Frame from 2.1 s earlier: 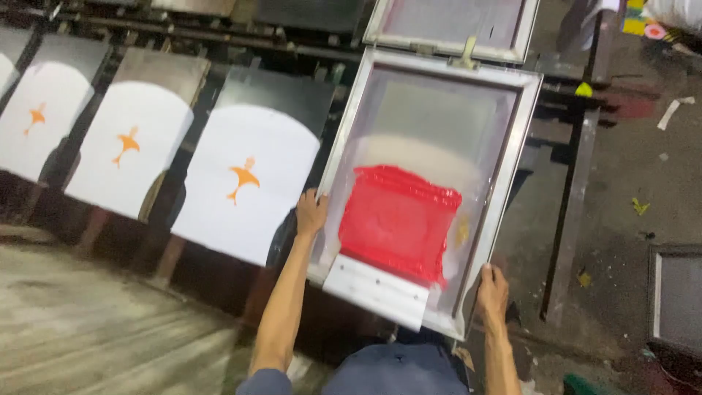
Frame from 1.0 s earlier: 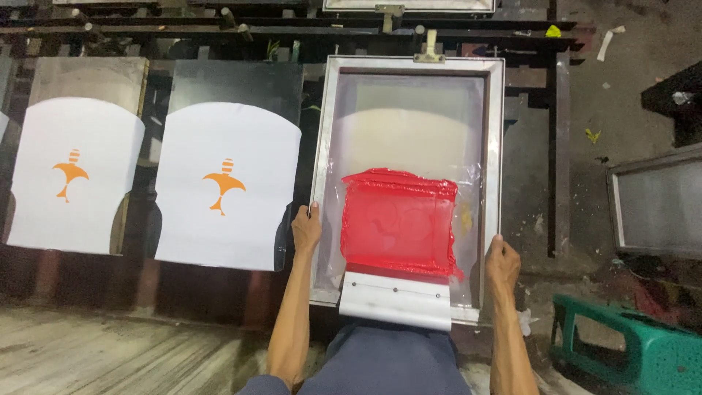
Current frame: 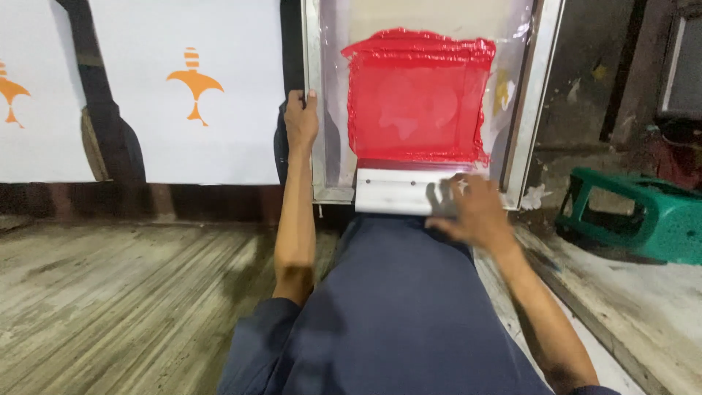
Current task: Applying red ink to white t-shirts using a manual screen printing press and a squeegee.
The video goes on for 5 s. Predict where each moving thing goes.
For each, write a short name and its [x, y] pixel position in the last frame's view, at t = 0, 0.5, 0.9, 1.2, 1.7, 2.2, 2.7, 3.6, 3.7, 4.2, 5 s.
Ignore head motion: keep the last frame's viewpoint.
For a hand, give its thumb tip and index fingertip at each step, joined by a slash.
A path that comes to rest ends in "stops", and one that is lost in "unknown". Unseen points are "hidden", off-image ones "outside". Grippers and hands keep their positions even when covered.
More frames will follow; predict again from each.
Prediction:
aluminum printing screen with red ink: [422, 49] [421, 50] [416, 33] stops
aluminum-handled squeegee: [419, 192] [420, 186] [413, 166] [417, 134] [426, 93] [415, 157] [414, 169] [421, 56] [420, 58] [423, 39] [416, 73]
left hand: [311, 90]/[302, 92] [309, 94]/[301, 91] [362, 179]/[368, 164] [363, 144]/[365, 130] [358, 90]/[367, 88] [372, 153]/[375, 149] [366, 166]/[373, 164] [355, 62]/[361, 59] [352, 56]/[358, 61] [356, 42]/[361, 41] [343, 79]/[350, 76]
right hand: [425, 221]/[441, 180] [455, 194]/[447, 179] [466, 173]/[461, 171] [477, 142]/[474, 138] [486, 97]/[475, 97] [458, 159]/[451, 152] [459, 170]/[451, 164] [489, 58]/[479, 60] [477, 54]/[465, 50] [494, 56]/[484, 45] [485, 81]/[469, 74]

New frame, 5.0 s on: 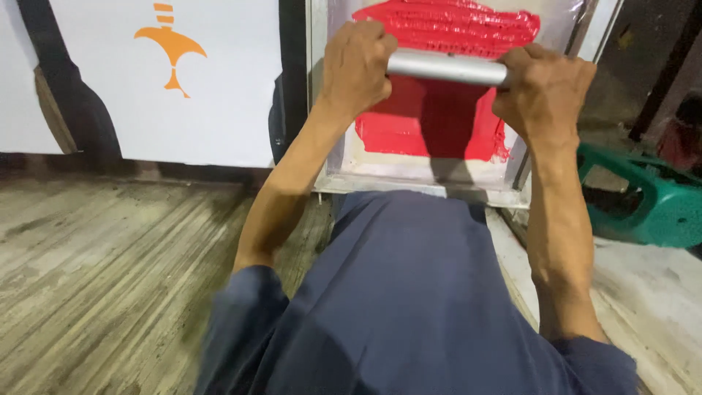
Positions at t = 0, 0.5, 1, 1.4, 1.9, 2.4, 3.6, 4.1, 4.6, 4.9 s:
aluminum-handled squeegee: [448, 68] [435, 162] [436, 153] [435, 148] [432, 163] [465, 66] [485, 50] [493, 55] [471, 24] [474, 22]
left hand: [358, 67]/[368, 67] [380, 154]/[388, 150] [380, 144]/[387, 137] [380, 147]/[381, 143] [376, 165]/[379, 162] [383, 59]/[388, 65] [415, 14]/[424, 19] [398, 43]/[413, 39] [373, 28]/[391, 23] [377, 23]/[395, 18]
right hand: [526, 85]/[508, 74] [482, 167]/[478, 162] [478, 152]/[478, 144] [487, 153]/[480, 144] [486, 175]/[480, 169] [549, 73]/[524, 65] [534, 95]/[530, 82] [555, 72]/[552, 72] [551, 46]/[542, 32] [550, 49]/[554, 42]

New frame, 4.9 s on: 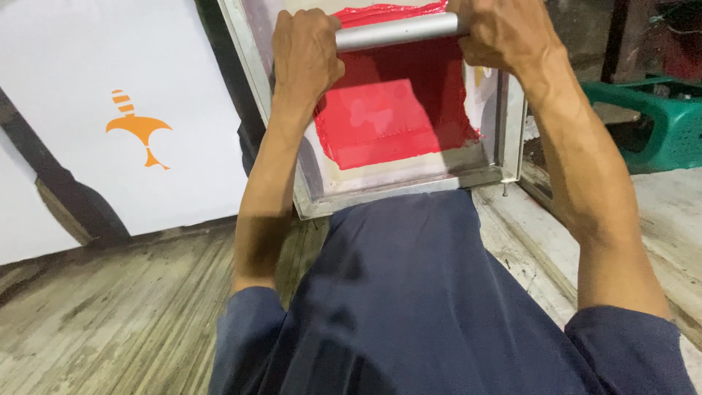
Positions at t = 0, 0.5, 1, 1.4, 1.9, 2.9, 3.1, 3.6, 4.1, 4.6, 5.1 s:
aluminum-handled squeegee: [397, 32] [422, 67] [428, 97] [373, 127] [392, 118] [362, 79] [361, 99] [405, 111] [407, 100] [378, 146] [403, 129]
left hand: [309, 60]/[321, 53] [356, 55]/[356, 45] [358, 77]/[366, 68] [360, 190]/[351, 174] [336, 160]/[337, 140] [304, 122]/[308, 119] [317, 143]/[321, 142] [323, 133]/[332, 130] [334, 82]/[343, 85] [323, 163]/[324, 148] [330, 141]/[340, 137]
right hand: [480, 33]/[481, 26] [474, 95]/[475, 91] [470, 121]/[471, 114] [393, 67]/[397, 81] [449, 98]/[432, 92] [430, 40]/[422, 42] [411, 48]/[413, 58] [484, 85]/[480, 104] [474, 124]/[468, 124] [441, 141]/[434, 138] [467, 125]/[463, 131]

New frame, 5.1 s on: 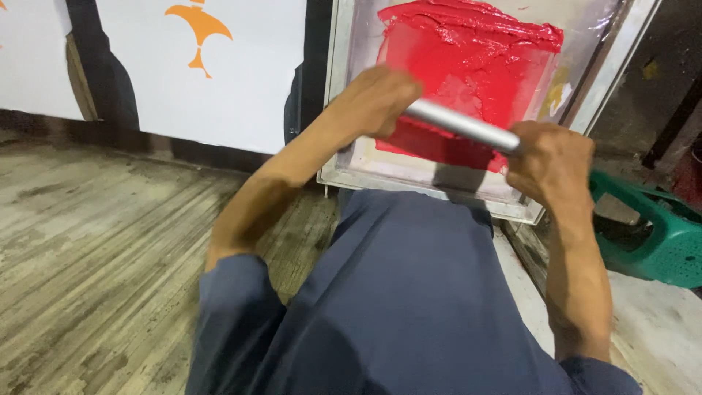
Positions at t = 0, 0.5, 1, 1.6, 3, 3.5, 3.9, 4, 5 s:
aluminum-handled squeegee: [461, 126] [486, 105] [430, 136] [490, 111] [467, 73] [444, 158] [481, 40] [482, 41] [447, 156]
left hand: [385, 110]/[398, 110] [443, 44]/[446, 51] [382, 99]/[385, 106] [456, 47]/[462, 54] [404, 64]/[411, 66] [392, 150]/[398, 147] [413, 28]/[415, 34] [403, 31]/[413, 39] [394, 148]/[398, 148]
right hand: [522, 147]/[516, 151] [524, 161]/[522, 155] [487, 166]/[482, 163] [507, 179]/[509, 169] [526, 65]/[517, 77] [497, 174]/[492, 170] [558, 64]/[554, 60] [551, 68]/[544, 64] [491, 170]/[490, 162]

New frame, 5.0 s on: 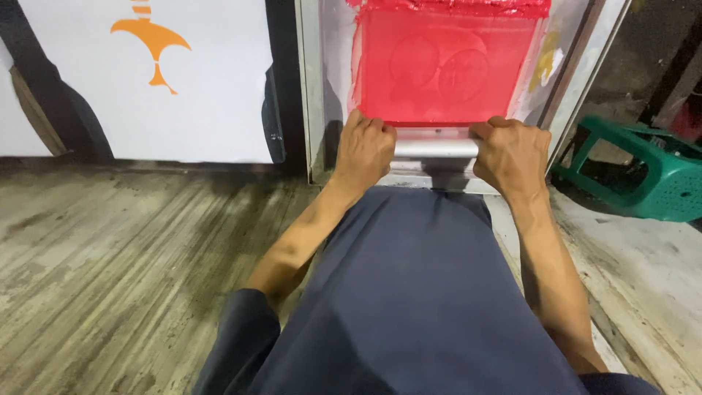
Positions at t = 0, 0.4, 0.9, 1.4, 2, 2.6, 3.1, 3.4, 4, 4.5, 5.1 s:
aluminum-handled squeegee: [435, 144] [448, 127] [458, 25] [444, 100] [439, 146] [464, 16] [457, 34] [444, 125] [428, 184] [429, 186] [421, 204]
left hand: [380, 143]/[384, 143] [380, 123]/[383, 129] [374, 22]/[385, 32] [368, 97]/[379, 112] [382, 153]/[385, 147] [385, 13]/[390, 28] [379, 31]/[387, 43] [376, 120]/[386, 122] [385, 208]/[391, 175] [317, 119]/[307, 116] [296, 121]/[292, 143]
right hand: [483, 152]/[480, 144] [503, 118]/[503, 133] [531, 48]/[529, 38] [501, 89]/[494, 99] [487, 152]/[495, 154] [548, 34]/[532, 36] [535, 48]/[526, 52] [513, 135]/[504, 134] [466, 201]/[467, 185] [569, 137]/[560, 142] [573, 149]/[560, 157]

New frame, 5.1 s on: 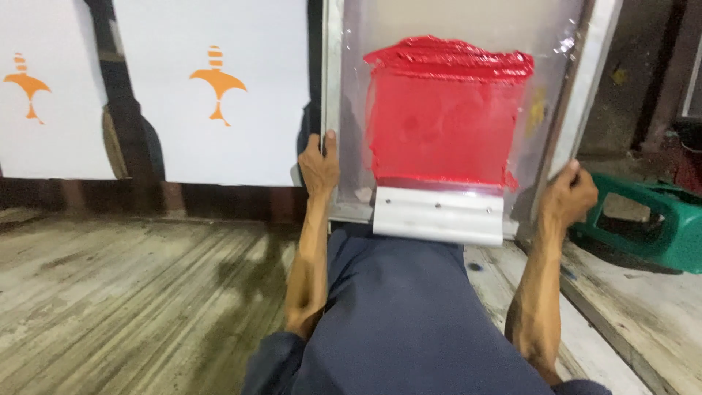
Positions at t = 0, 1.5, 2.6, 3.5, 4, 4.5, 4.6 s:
aluminum printing screen with red ink: [452, 60] [447, 62] [438, 63] [439, 31] stops
aluminum-handled squeegee: [439, 214] [431, 200] [433, 177] [449, 38] [435, 55] [430, 130] [429, 153]
left hand: [329, 134]/[323, 156] [322, 124]/[317, 141] [322, 46]/[313, 49] [394, 47]/[399, 44] [384, 68]/[386, 60] [385, 128]/[389, 127] [386, 148]/[388, 149]
right hand: [576, 164]/[567, 175] [557, 144]/[546, 148] [467, 175]/[463, 169] [503, 48]/[496, 48] [488, 50]/[486, 51] [478, 131]/[472, 131] [474, 155]/[469, 151]

